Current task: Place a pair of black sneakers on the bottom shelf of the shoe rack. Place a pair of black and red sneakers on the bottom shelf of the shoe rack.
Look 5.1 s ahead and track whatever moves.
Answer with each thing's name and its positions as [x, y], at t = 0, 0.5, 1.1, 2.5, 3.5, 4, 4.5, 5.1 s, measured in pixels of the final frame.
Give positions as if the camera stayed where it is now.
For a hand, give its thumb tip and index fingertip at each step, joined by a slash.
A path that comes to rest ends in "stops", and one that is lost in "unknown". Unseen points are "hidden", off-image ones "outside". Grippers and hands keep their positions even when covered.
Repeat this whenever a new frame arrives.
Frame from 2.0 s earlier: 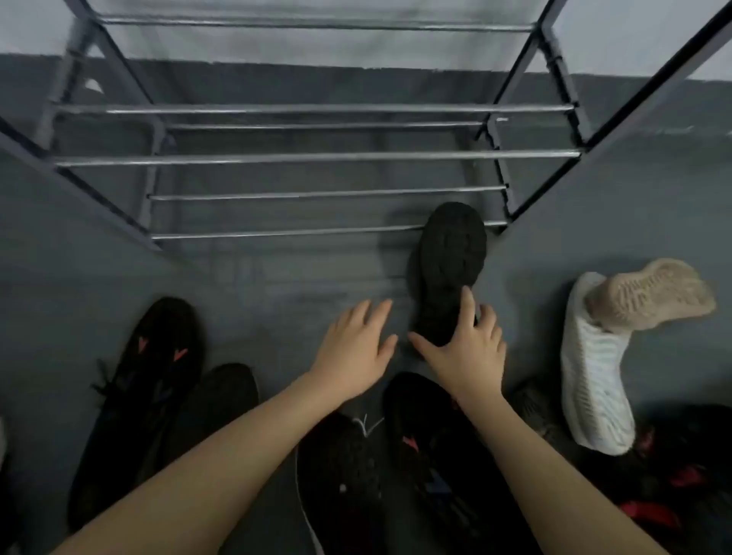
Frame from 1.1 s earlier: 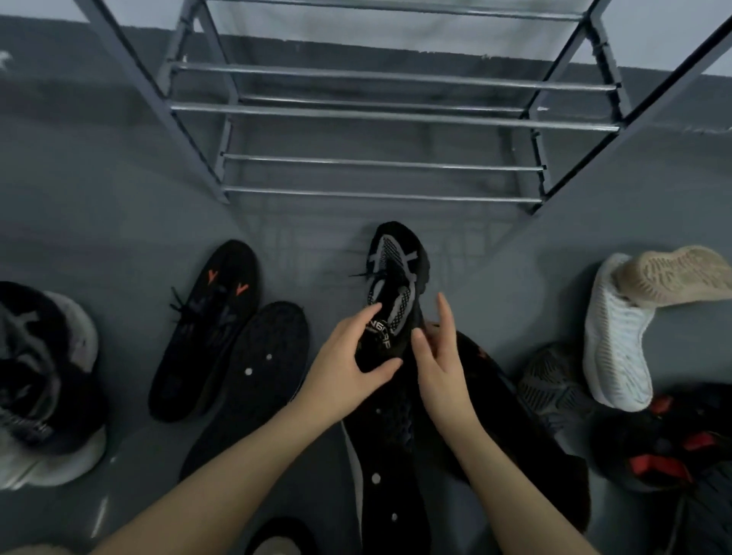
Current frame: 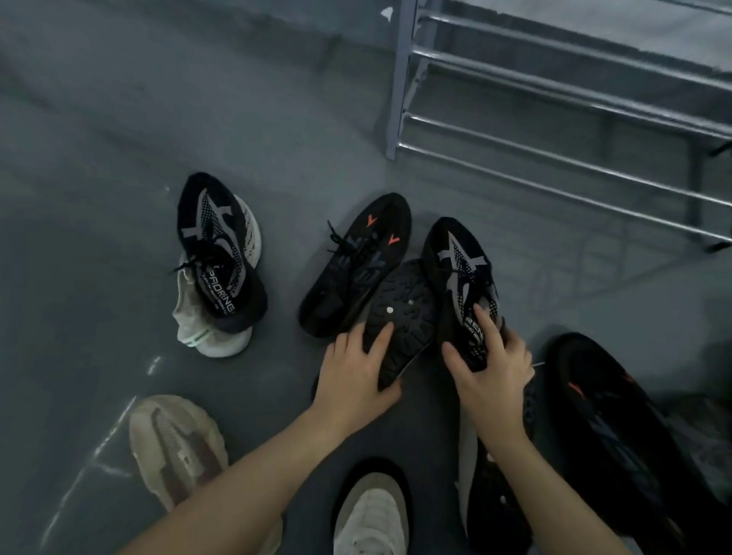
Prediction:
black sneaker with grey stripes: [465, 295] [385, 218] [336, 194] [561, 157] [527, 123] [502, 117] [522, 120] [527, 128]
black sneaker with grey stripes: [220, 252] [220, 252] [220, 236] [469, 137] [468, 100] [448, 97] [471, 103] [472, 108]
left hand: [399, 379]/[386, 321] [306, 278]/[268, 230] [266, 275]/[211, 238] [493, 182]/[478, 141] [472, 141]/[463, 100] [456, 138]/[446, 105] [475, 150]/[470, 98] [582, 234]/[582, 201]
right hand: [441, 344]/[475, 303] [368, 286]/[393, 234] [325, 246]/[343, 193] [548, 196]/[568, 163] [504, 158]/[518, 141] [481, 155]/[492, 141] [497, 159]/[514, 138] [672, 245]/[662, 223]

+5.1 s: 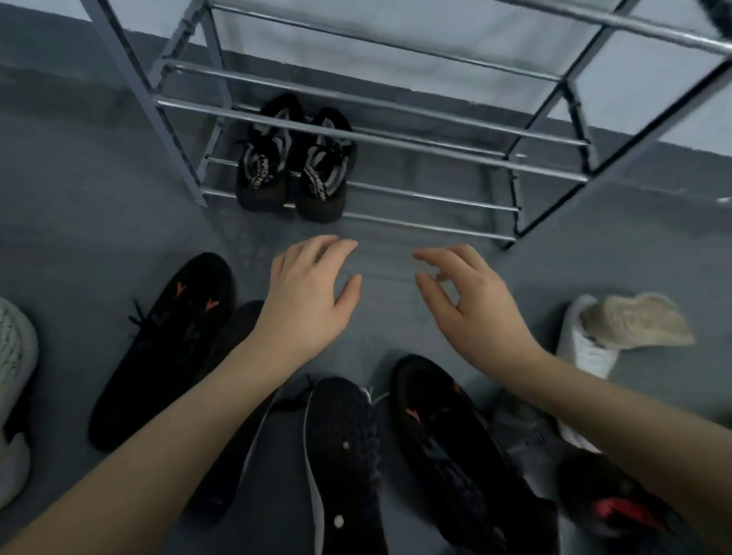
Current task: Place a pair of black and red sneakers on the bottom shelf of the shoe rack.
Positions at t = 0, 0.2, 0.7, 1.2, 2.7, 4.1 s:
black sneaker with orange marks: [469, 458] [469, 458] [454, 444] [607, 452] [447, 389] [416, 388]
black and red sneaker: [520, 429] [520, 429] [520, 429] [520, 429] [506, 454] [505, 464]
left hand: [354, 276]/[351, 243] [394, 364]/[395, 324] [466, 473]/[453, 413] outside/[580, 441] [429, 400]/[427, 363] [500, 551]/[489, 449]
right hand: [420, 276]/[414, 255] [461, 360]/[455, 336] [459, 526]/[480, 439] [621, 518]/[660, 464] [477, 456]/[496, 416] [541, 507]/[532, 446]

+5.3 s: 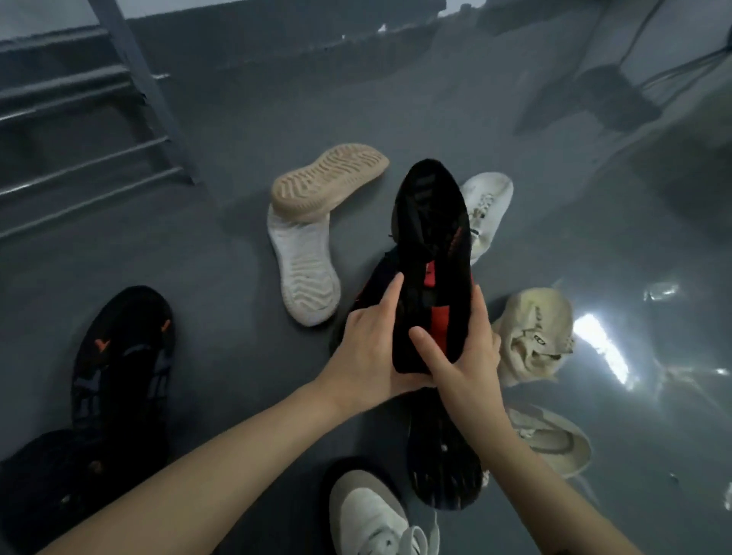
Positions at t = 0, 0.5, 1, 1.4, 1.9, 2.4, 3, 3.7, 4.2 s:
black and red sneaker: [431, 266] [443, 289] [444, 294] [431, 284] [180, 331] [86, 364] outside [30, 160] [52, 162]
black and red sneaker: [368, 300] [368, 300] [385, 298] [349, 291] [43, 389] outside outside outside outside
left hand: [440, 380]/[401, 271] [389, 368]/[380, 297] [392, 357]/[379, 292] [343, 364]/[316, 288] [78, 474]/outside [60, 511]/outside outside outside [11, 239]/outside
right hand: [413, 327]/[467, 280] [393, 358]/[464, 307] [409, 361]/[467, 297] [398, 368]/[449, 293] [170, 434]/[195, 329] [66, 489]/[88, 374] outside [5, 222]/[19, 175] [43, 234]/[34, 181]

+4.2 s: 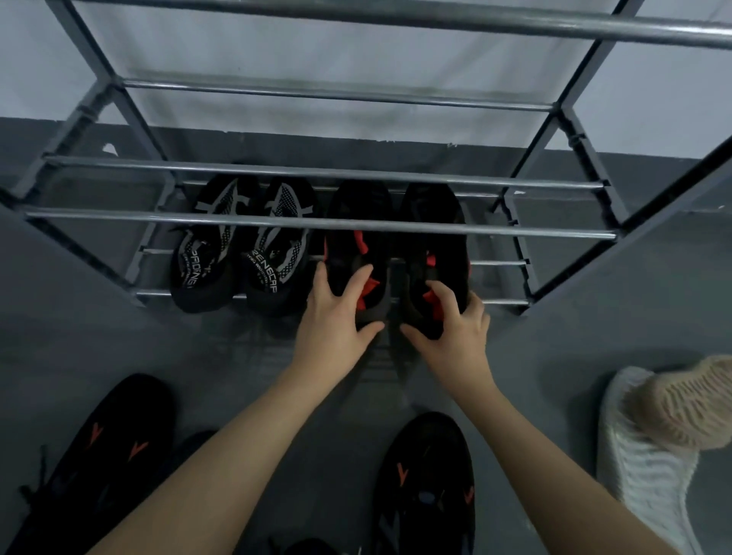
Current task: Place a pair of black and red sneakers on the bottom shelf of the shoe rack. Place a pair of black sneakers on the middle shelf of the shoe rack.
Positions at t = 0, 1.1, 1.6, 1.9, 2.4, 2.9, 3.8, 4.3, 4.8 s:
black sneaker with orange marks: [426, 492] [426, 492] [426, 492] [426, 492] [426, 492] [426, 492] [426, 492] [397, 496] [386, 464]
black sneaker with orange marks: [97, 469] [97, 469] [97, 469] [128, 468] [139, 467] [364, 468] [527, 531] [530, 527] [556, 512]
black and red sneaker: [435, 257] [428, 244] stops
left hand: [383, 320]/[369, 262] [347, 336]/[336, 290] outside/[95, 542] outside/[28, 519] outside outside/[263, 537] outside outside outside
right hand: [402, 323]/[428, 279] [399, 333]/[416, 291] [187, 549]/[198, 484] outside/[172, 509] outside/[156, 514] outside outside outside outside

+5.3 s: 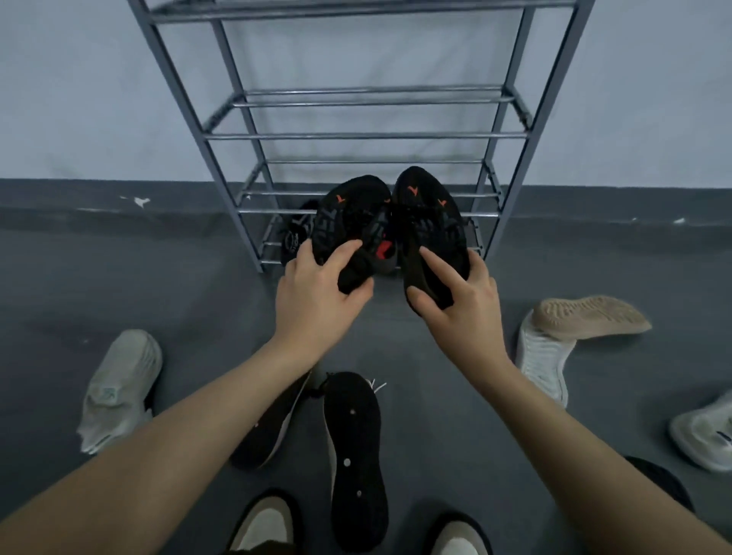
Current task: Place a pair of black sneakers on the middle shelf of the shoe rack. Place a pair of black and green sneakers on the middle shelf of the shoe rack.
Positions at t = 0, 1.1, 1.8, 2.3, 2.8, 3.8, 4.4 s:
black sneaker with orange marks: [349, 229] [286, 177] [275, 174] [280, 174] [278, 175] [272, 202] [272, 202]
black sneaker with orange marks: [432, 235] [325, 167] [314, 162] [318, 167] [318, 171] [316, 200] [316, 200]
black and green sneaker: [272, 423] [272, 423] [272, 423] [272, 423] [272, 423] [286, 369] [300, 343]
left hand: [370, 277]/[355, 237] [299, 198]/[289, 179] [285, 199]/[277, 178] [290, 202]/[280, 182] [286, 203]/[280, 179] [289, 381]/[269, 345] [300, 359]/[285, 333]
right hand: [411, 286]/[422, 243] [316, 200]/[323, 175] [302, 192]/[311, 172] [305, 199]/[316, 179] [301, 202]/[312, 184] [307, 356]/[311, 333] [306, 344]/[306, 310]

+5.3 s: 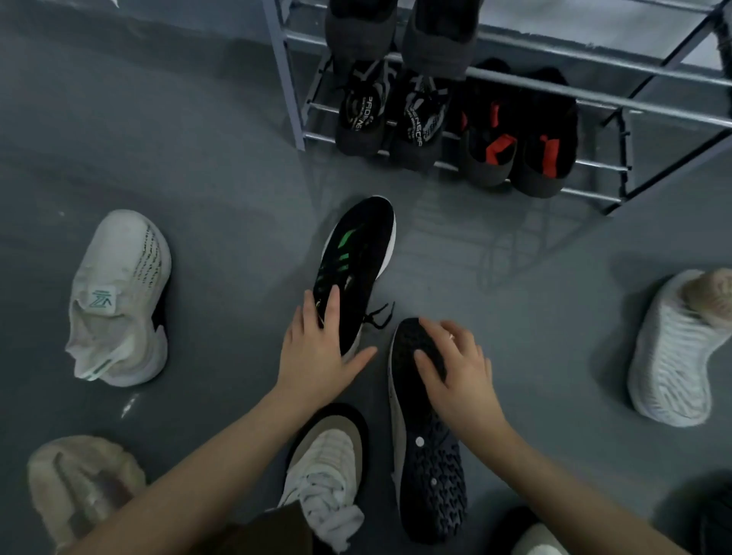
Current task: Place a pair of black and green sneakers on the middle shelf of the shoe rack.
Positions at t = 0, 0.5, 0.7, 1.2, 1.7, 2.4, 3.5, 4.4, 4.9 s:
black and green sneaker: [352, 275] [349, 280] [349, 280] [349, 280] [351, 266] [220, 278] outside outside [716, 454]
white knit sneaker with black sole: [427, 429] [436, 411] [464, 377] [470, 365] [452, 327] stops
black and green sneaker: [709, 521] [709, 521] [709, 521] [709, 521] [709, 521] [709, 521] [709, 521] outside outside
left hand: [374, 348]/[332, 283] [401, 359]/[405, 325] [425, 337]/[435, 301] [444, 358]/[448, 320] [369, 329]/[323, 269] [248, 362]/[177, 305] [699, 466]/outside [729, 513]/[728, 437] [694, 429]/[698, 402]
right hand: [417, 352]/[422, 319] [411, 387]/[432, 332] [462, 345]/[468, 311] [450, 406]/[471, 334] [401, 315]/[406, 276] [238, 323]/[244, 273] outside outside outside

